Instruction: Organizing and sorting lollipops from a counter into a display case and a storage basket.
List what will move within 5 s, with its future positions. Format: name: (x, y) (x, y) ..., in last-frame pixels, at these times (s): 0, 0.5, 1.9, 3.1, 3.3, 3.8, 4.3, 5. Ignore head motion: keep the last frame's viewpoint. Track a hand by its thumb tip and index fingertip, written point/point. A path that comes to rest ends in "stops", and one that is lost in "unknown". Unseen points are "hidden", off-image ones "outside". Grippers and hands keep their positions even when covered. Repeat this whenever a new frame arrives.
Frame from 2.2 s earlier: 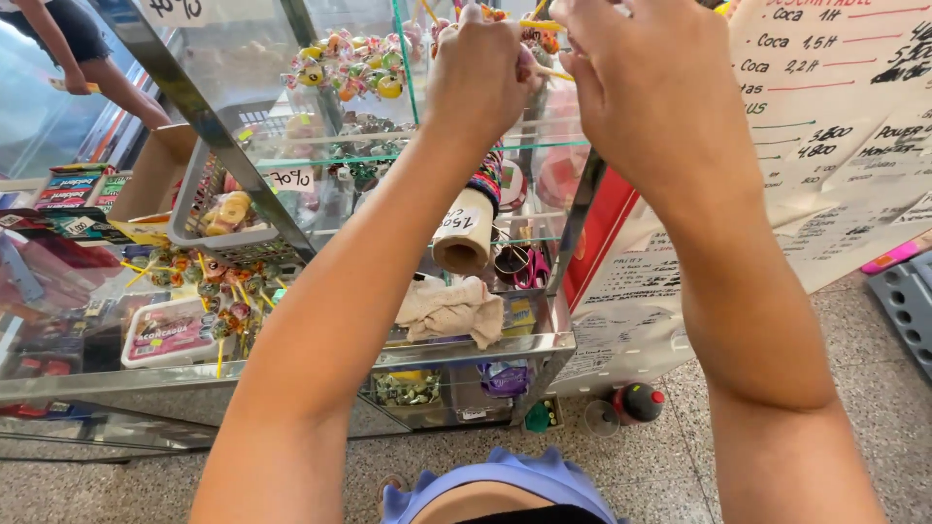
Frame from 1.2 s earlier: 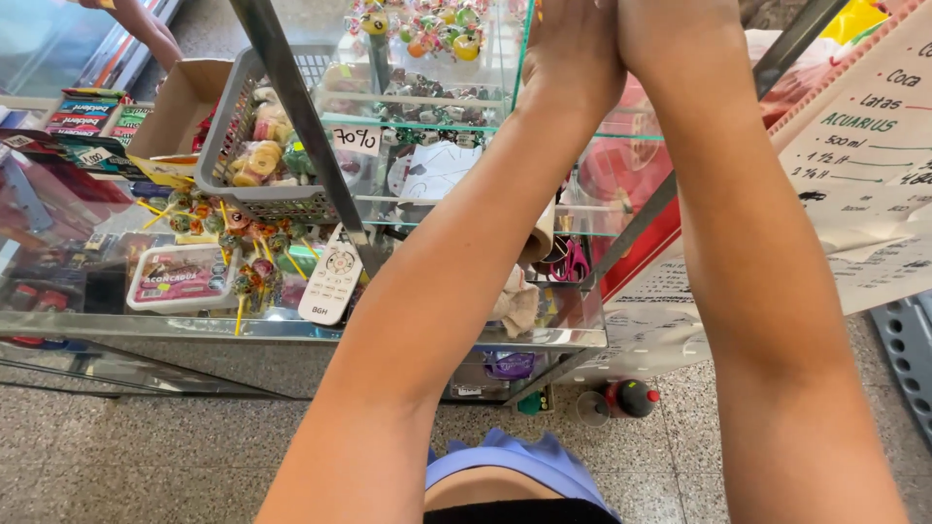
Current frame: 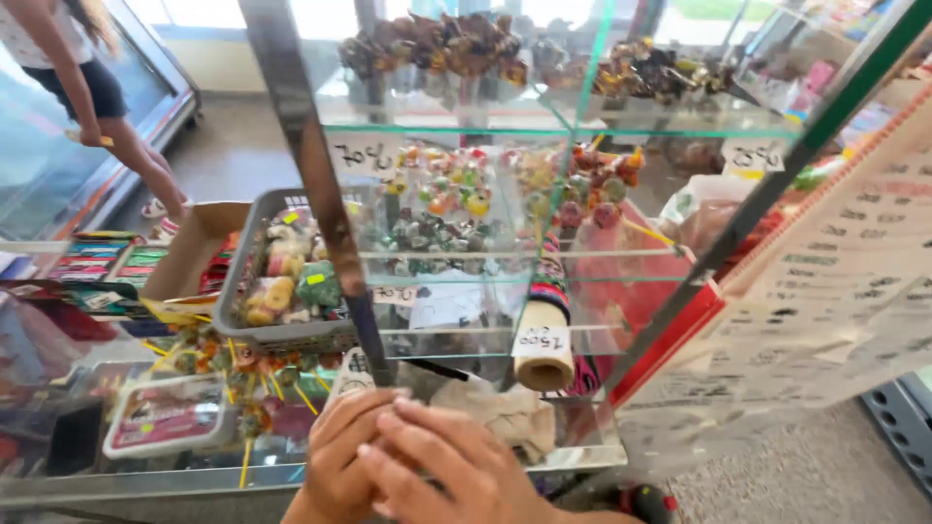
bunch of green and orange lollipops: (197, 354) (197, 354) (167, 357) (176, 367) (168, 367) (127, 363) (90, 381) (58, 420)
bunch of red and green lollipops: (255, 364) (255, 364) (234, 330) (212, 342) (205, 327) (173, 315) (157, 326) (140, 383)
left hand: (397, 445)/(406, 420) (198, 424)/(138, 385) (147, 381)/(126, 365) (164, 382)/(133, 359) (157, 381)/(121, 361) (111, 374)/(91, 362) (78, 370)/(60, 373) (9, 416)/(19, 408)
right hand: (380, 493)/(367, 446) (215, 503)/(200, 440) (191, 370)/(187, 324) (166, 363)/(152, 336) (147, 349)/(146, 317) (91, 338)/(115, 303) (77, 339)/(105, 310) (37, 413)/(64, 365)

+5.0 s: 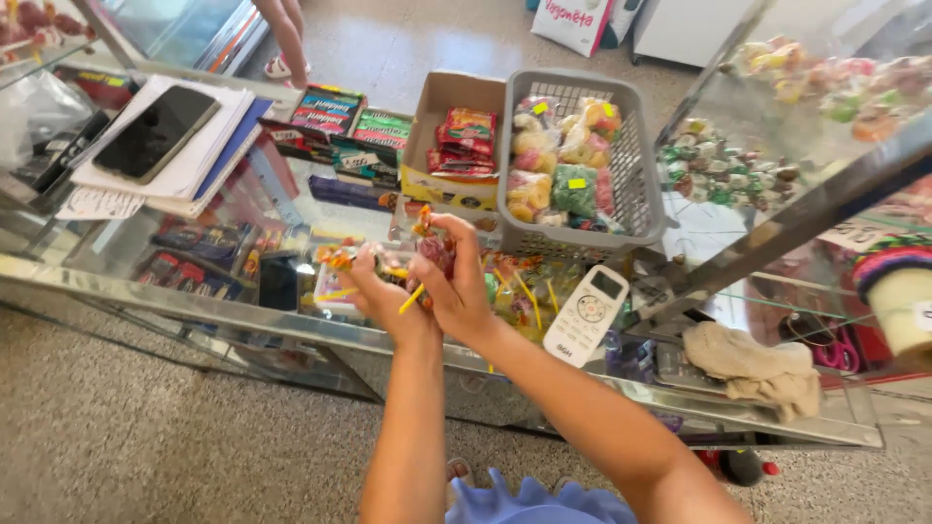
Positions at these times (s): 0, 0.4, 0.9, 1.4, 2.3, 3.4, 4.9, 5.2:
bunch of green and orange lollipops: (361, 268) (907, 349) outside outside hidden hidden hidden hidden
bunch of red and green lollipops: (434, 250) outside outside outside outside outside hidden hidden
left hand: (370, 259)/(362, 252) outside/(888, 284) outside outside outside outside (478, 337)/(475, 288) (499, 345)/(475, 302)
right hand: (414, 264)/(433, 222) outside outside outside outside outside (475, 414)/(482, 401) (468, 281)/(460, 263)

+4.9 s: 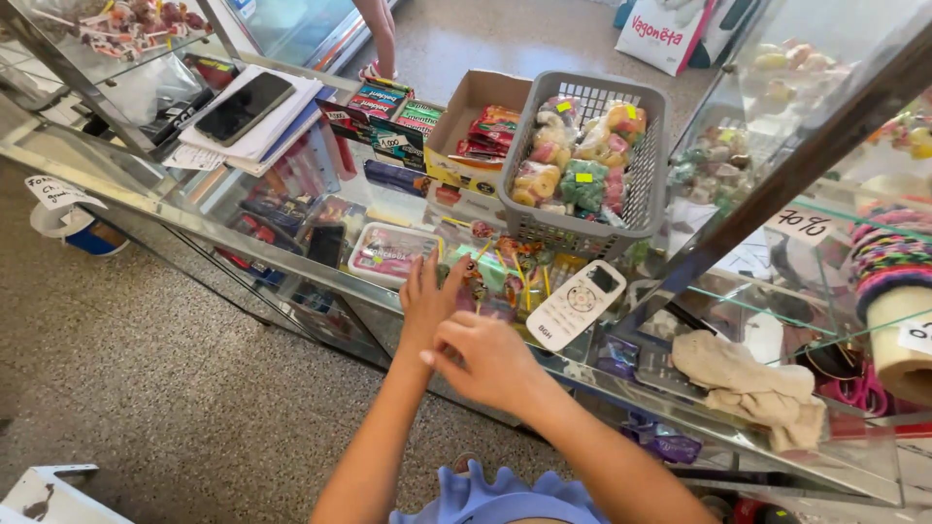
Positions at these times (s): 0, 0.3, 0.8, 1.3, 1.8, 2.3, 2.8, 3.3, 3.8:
small bunch of yellow-stick lollipops: (469, 279) (462, 280) (447, 277) (453, 273) (452, 272) (449, 257) (449, 260) (450, 271) (472, 233)
red lollipop with yellow stick: hidden hidden hidden (460, 233) (455, 232) (469, 231) (483, 256) (544, 348) outside
left hand: (467, 304)/(469, 255) (488, 315)/(471, 271) (470, 297)/(459, 268) (466, 285)/(450, 255) (465, 282)/(447, 252) (464, 267)/(450, 240) (468, 276)/(458, 249) (469, 277)/(457, 252) (515, 253)/(499, 235)
right hand: (435, 357)/(444, 349) (466, 250)/(459, 232) (471, 254)/(463, 241) (463, 254)/(455, 238) (461, 252)/(453, 237) (463, 241)/(457, 222) (483, 273)/(479, 262) (538, 360)/(528, 337) outside

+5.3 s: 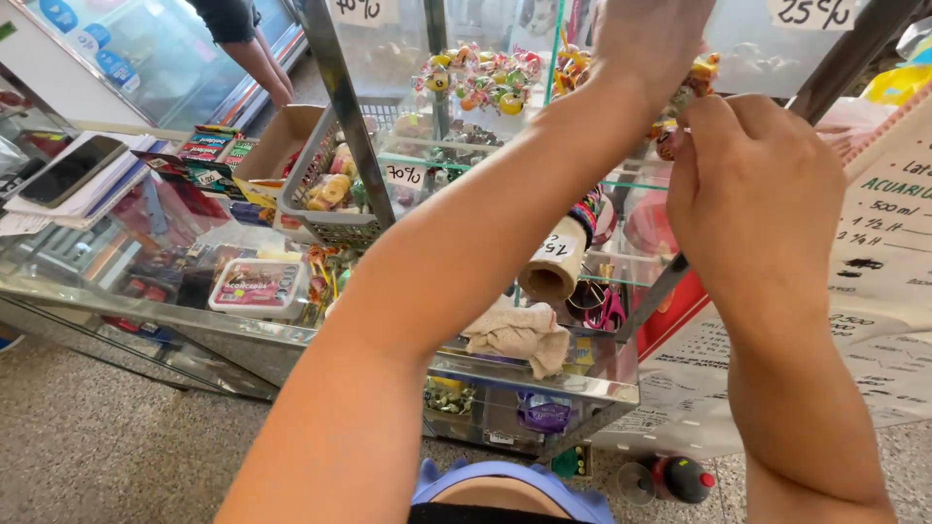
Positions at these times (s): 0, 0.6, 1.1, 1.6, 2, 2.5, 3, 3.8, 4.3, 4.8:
red lollipop with yellow stick: (676, 138) (630, 121) (600, 110) hidden hidden hidden hidden hidden hidden hidden
bunch of orange-wrapped lollipops: (326, 274) (326, 274) (326, 274) (326, 274) (326, 274) (326, 274) (312, 265) (307, 272) (303, 267) (270, 258)
left hand: (646, 36)/(681, 28) (651, 58)/(650, 66) (573, 223)/(580, 223) (278, 249)/(280, 230) (304, 302)/(304, 249) (302, 278)/(289, 247) (303, 274)/(290, 256) (292, 278)/(282, 270) (293, 272)/(273, 262) (242, 243)/(235, 249)
right hand: (696, 133)/(697, 121) (638, 148)/(658, 169) (593, 128)/(643, 148) (285, 250)/(308, 235) (312, 269)/(314, 254) (314, 284)/(313, 240) (301, 277)/(303, 239) (301, 270)/(302, 254) (304, 273)/(300, 255) (287, 270)/(288, 251)

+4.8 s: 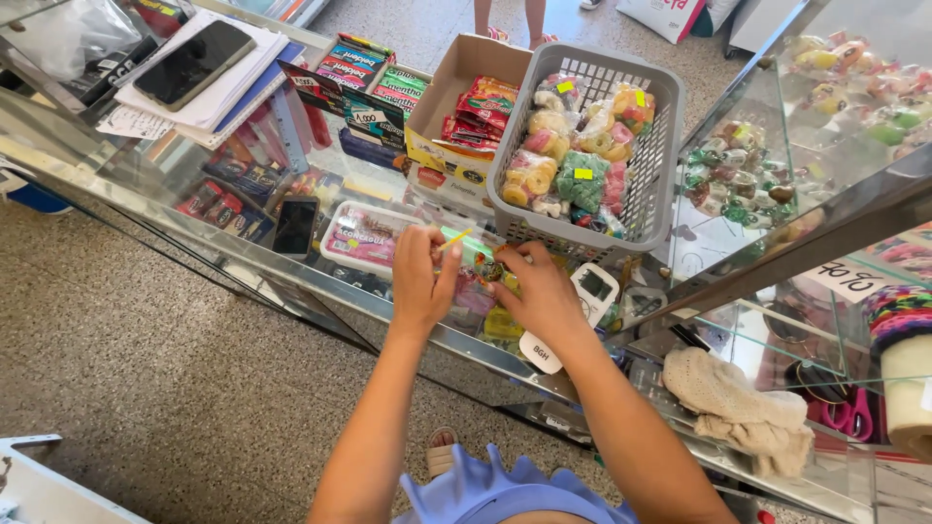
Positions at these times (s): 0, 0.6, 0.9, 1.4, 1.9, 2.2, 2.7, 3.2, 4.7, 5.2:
bunch of orange-wrapped lollipops: (463, 256) (419, 254) (459, 268) (488, 277) (483, 259) (461, 253) (473, 257) stops
left hand: (460, 247)/(442, 248) (438, 237)/(391, 230) (434, 261)/(441, 261) (473, 299)/(487, 277) (464, 264)/(476, 252) (454, 250)/(448, 241) (476, 257)/(467, 240) (487, 259)/(475, 237) (501, 269)/(471, 240) (497, 265)/(469, 238)
right hand: (495, 284)/(495, 258) (490, 275)/(493, 255) (494, 280)/(493, 260) (503, 276)/(503, 253) (502, 273)/(501, 249) (495, 269)/(493, 244) (495, 272)/(500, 259) (500, 264)/(511, 266) (519, 262)/(506, 225) (514, 268)/(498, 234)

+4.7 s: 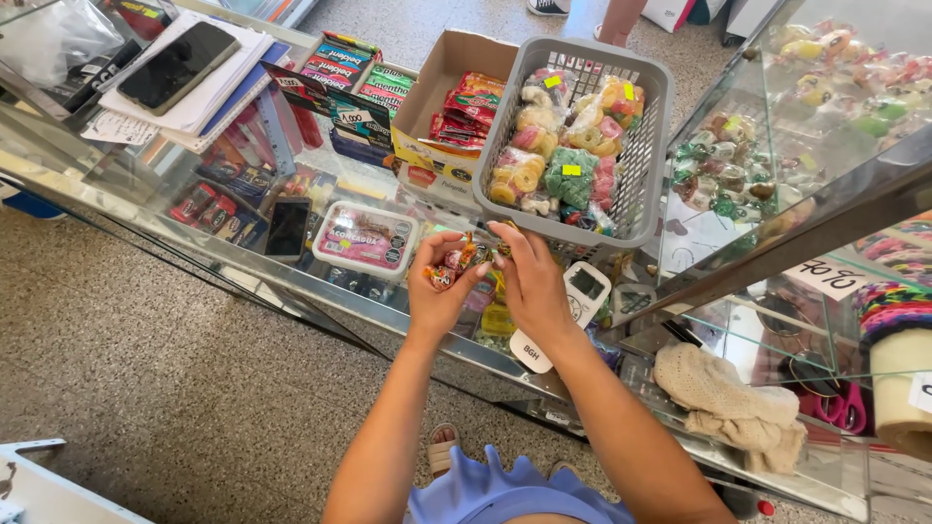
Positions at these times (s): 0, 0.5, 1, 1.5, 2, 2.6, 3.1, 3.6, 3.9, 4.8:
left hand: (487, 265)/(456, 236) (482, 260)/(454, 233) (479, 255)/(453, 231) (471, 250)/(447, 225) (474, 260)/(448, 228) (462, 250)/(442, 235) (463, 254)/(439, 234) (465, 257)/(452, 234) (468, 251)/(449, 225) (486, 261)/(468, 253)
right hand: (504, 257)/(490, 219) (499, 263)/(481, 229) (499, 261)/(496, 222) (484, 267)/(499, 231) (478, 272)/(477, 240) (469, 276)/(467, 239) (471, 270)/(471, 232) (473, 267)/(474, 236) stops

